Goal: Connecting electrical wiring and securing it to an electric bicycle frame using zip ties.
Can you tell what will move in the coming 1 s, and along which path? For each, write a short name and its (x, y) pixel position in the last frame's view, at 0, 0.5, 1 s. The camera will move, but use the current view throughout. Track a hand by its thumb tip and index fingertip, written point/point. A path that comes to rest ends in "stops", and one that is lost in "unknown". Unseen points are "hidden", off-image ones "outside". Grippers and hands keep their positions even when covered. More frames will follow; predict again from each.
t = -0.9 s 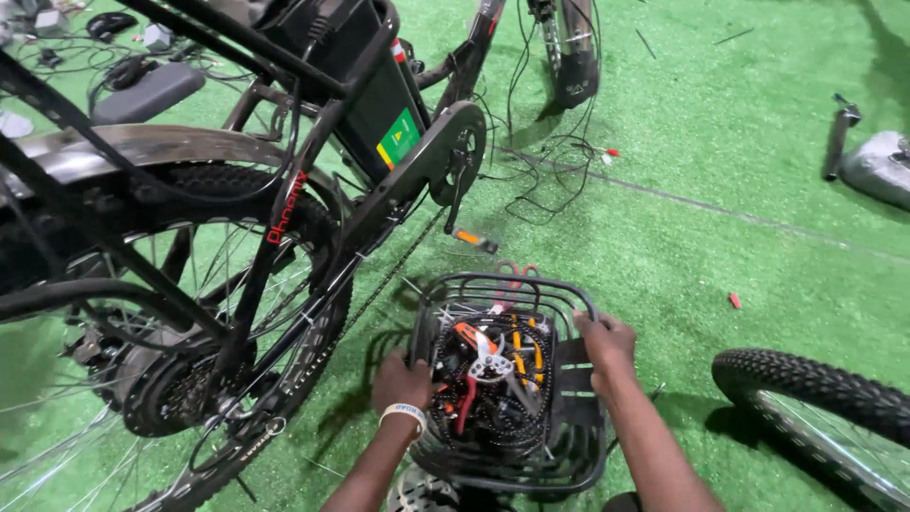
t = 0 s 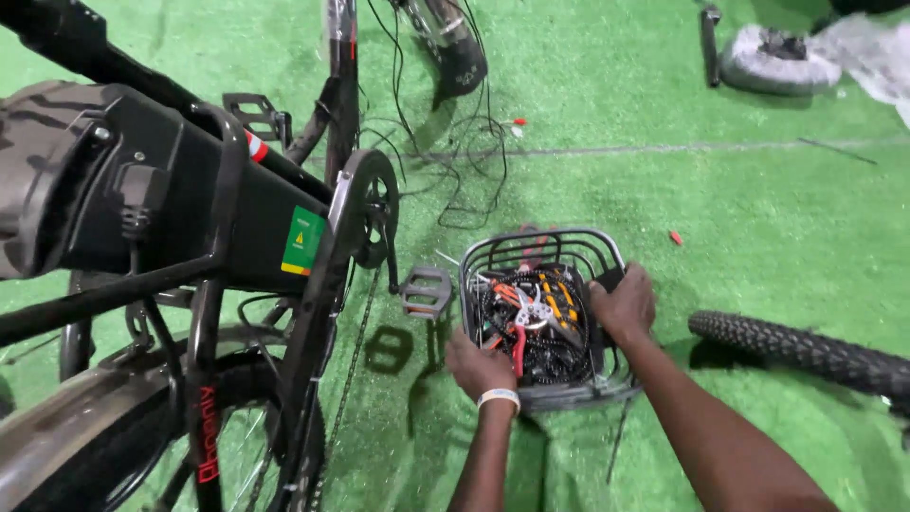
black wire basket of tools and parts: (545, 319) (550, 292) (575, 251)
left hand: (487, 354)/(462, 333) (509, 363)/(473, 342) (533, 265)/(489, 270)
right hand: (592, 290)/(625, 269) (599, 289)/(654, 242) (647, 216)/(678, 246)

